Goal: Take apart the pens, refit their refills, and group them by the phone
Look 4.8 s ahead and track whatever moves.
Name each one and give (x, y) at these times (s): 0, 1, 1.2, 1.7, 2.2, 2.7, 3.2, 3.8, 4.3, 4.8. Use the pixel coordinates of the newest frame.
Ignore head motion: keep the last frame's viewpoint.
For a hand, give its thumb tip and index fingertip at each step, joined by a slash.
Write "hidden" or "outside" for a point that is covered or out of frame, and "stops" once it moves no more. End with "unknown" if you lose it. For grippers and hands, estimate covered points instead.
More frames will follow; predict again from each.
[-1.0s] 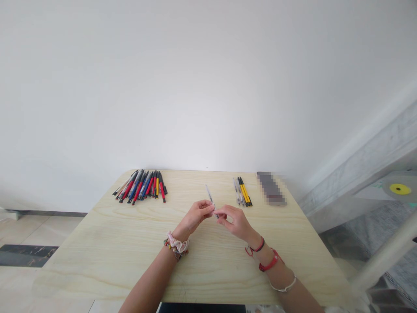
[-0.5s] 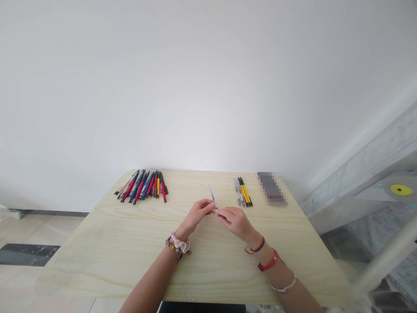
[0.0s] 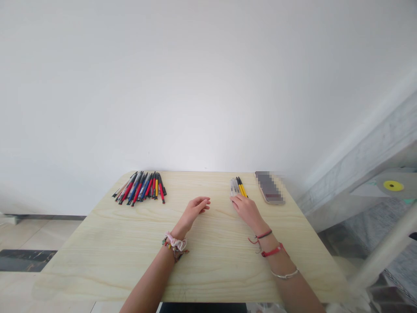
red pen barrel: (162, 194) (162, 194) (161, 190) (162, 191) (184, 189) (200, 201) (209, 203) (213, 207) (213, 206) (214, 212)
black pen grip and tip section: (160, 178) (160, 178) (160, 178) (160, 178) (192, 173) (216, 196) (226, 197) (226, 202) (228, 202) (229, 205)
left hand: (208, 199)/(211, 199) (171, 193)/(170, 190) (166, 193)/(163, 192) (165, 195)/(162, 197) (182, 192)/(184, 191) (196, 204)/(199, 202) (206, 207)/(208, 205) (209, 210)/(212, 210) (210, 209)/(212, 209) (211, 216)/(213, 218)
right hand: (234, 200)/(230, 201) (236, 203)/(235, 205) (234, 203)/(233, 204) (225, 208)/(223, 210) (223, 209)/(221, 211) (225, 204)/(224, 208) (227, 196)/(229, 207) (230, 194)/(237, 208) stops

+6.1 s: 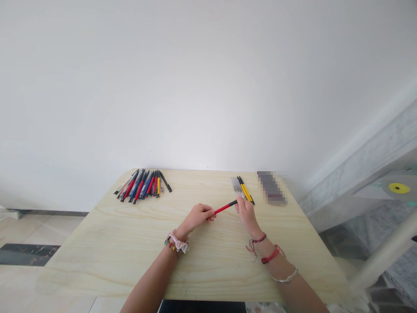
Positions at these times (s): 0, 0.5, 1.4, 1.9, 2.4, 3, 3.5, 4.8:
red pen barrel: (219, 210) (215, 206) (213, 206) (213, 205) (213, 205) (213, 204) (209, 203) (195, 191)
black pen grip and tip section: (233, 203) (230, 200) (228, 202) (228, 200) (228, 200) (228, 199) (232, 195) (236, 191)
thin pen refill: hidden hidden hidden hidden hidden hidden (222, 198) (212, 193)
left hand: (215, 211)/(216, 218) (211, 208)/(211, 211) (208, 206)/(209, 211) (208, 206)/(209, 212) (208, 206)/(209, 212) (208, 205)/(208, 211) (206, 203)/(207, 208) (200, 195)/(199, 197)
right hand: (238, 195)/(240, 210) (236, 193)/(236, 202) (232, 198)/(232, 200) (232, 199)/(230, 198) (232, 199)/(232, 199) (232, 200)/(231, 197) (237, 194)/(237, 193) (241, 192)/(241, 191)

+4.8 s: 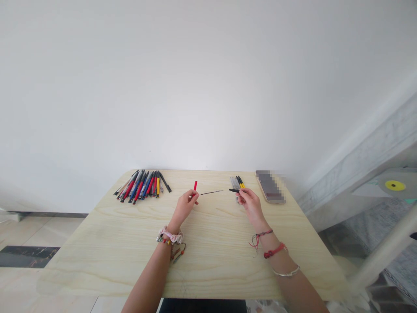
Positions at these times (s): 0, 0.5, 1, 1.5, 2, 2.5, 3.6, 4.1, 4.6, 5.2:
red pen barrel: (194, 190) (193, 191) (198, 191) (193, 189) (198, 192) (196, 191) (199, 198) stops
black pen grip and tip section: (235, 190) (229, 200) (225, 198) stops
thin pen refill: (211, 192) (209, 195) (214, 199) (209, 194) (213, 200) (214, 206) (212, 209) (212, 209) (214, 210) (210, 201)
left hand: (199, 195)/(198, 197) (197, 196)/(197, 198) (200, 197)/(201, 199) (196, 194)/(197, 197) (200, 197)/(201, 200) (196, 197)/(199, 197) (197, 199)/(199, 195) (198, 200)/(198, 196) (207, 210)/(206, 207) (202, 201)/(202, 202)
right hand: (239, 191)/(240, 190) (230, 202)/(229, 202) (226, 200)/(223, 200) (226, 202)/(225, 205) (226, 200)/(224, 198) (224, 208)/(222, 210) (224, 208)/(222, 208) (221, 211)/(220, 210) (223, 209)/(223, 211) (227, 202)/(226, 203)

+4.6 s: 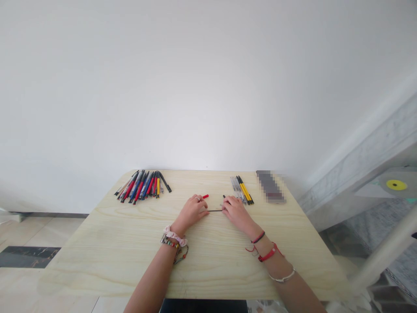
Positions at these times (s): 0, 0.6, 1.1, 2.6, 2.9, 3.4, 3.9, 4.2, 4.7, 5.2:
red pen barrel: (201, 198) (201, 198) (201, 198) (201, 198) (201, 198) (201, 198) (200, 198) (202, 199) (210, 200) (215, 202)
thin pen refill: (214, 210) (210, 201) (209, 202) (214, 203) (216, 204) (220, 202) (223, 201) (228, 196) (229, 195) (227, 199)
left hand: (208, 210)/(207, 207) (203, 201)/(202, 202) (202, 200)/(204, 201) (206, 201)/(208, 202) (208, 202)/(211, 203) (212, 204)/(214, 205) (204, 199)/(204, 195) (200, 200)/(201, 200) (208, 200)/(210, 199) (213, 203)/(216, 202)
right hand: (223, 208)/(223, 211) (228, 202)/(227, 203) (227, 201)/(227, 205) (226, 202)/(223, 204) (225, 202)/(222, 202) (226, 199)/(227, 193) (226, 198)/(226, 198) (231, 195)/(231, 194) (233, 194)/(233, 193) (226, 200)/(225, 200)

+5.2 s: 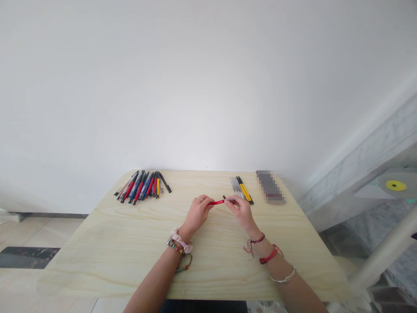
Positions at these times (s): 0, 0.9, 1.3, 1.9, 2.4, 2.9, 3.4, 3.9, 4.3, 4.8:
red pen barrel: (215, 203) (207, 198) (206, 196) (207, 199) (207, 199) (207, 199) (208, 199) (212, 201) stops
black pen grip and tip section: (225, 198) (227, 201) (233, 196) (234, 191) (234, 191) (234, 192) (234, 194) (228, 197) (226, 200) (226, 203)
thin pen refill: (227, 200) (221, 191) (219, 191) (221, 194) (222, 195) (222, 195) (222, 196) (221, 199) hidden hidden
left hand: (213, 203)/(216, 202) (206, 198)/(209, 198) (203, 197)/(207, 197) (205, 199)/(208, 198) (205, 199)/(209, 199) (206, 199)/(209, 199) (206, 199)/(209, 199) (209, 201)/(212, 200) (210, 202)/(213, 201) (208, 203)/(210, 204)
right hand: (225, 201)/(225, 200) (228, 203)/(227, 204) (235, 194)/(234, 192) (240, 191)/(239, 188) (240, 192)/(239, 188) (240, 192)/(240, 189) (240, 192)/(240, 190) (233, 197)/(233, 194) (229, 200)/(229, 197) (227, 204)/(225, 203)

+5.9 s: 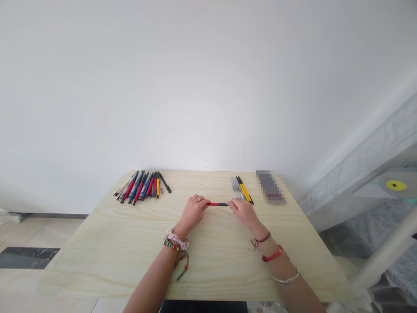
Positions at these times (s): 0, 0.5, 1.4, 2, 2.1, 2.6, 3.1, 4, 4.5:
red pen barrel: (212, 204) (211, 203) (210, 204) (206, 197) (207, 200) (209, 203) (208, 204) (208, 210) (209, 209)
black pen grip and tip section: (223, 204) (225, 201) (222, 205) (215, 187) (212, 183) (204, 186) (200, 190) stops
right hand: (227, 202)/(228, 207) (227, 202)/(225, 202) (227, 200)/(232, 213) (224, 201)/(225, 204) (221, 205)/(221, 202) (213, 222)/(209, 216) (215, 217)/(207, 214) (213, 226)/(208, 220) (213, 224)/(208, 218)

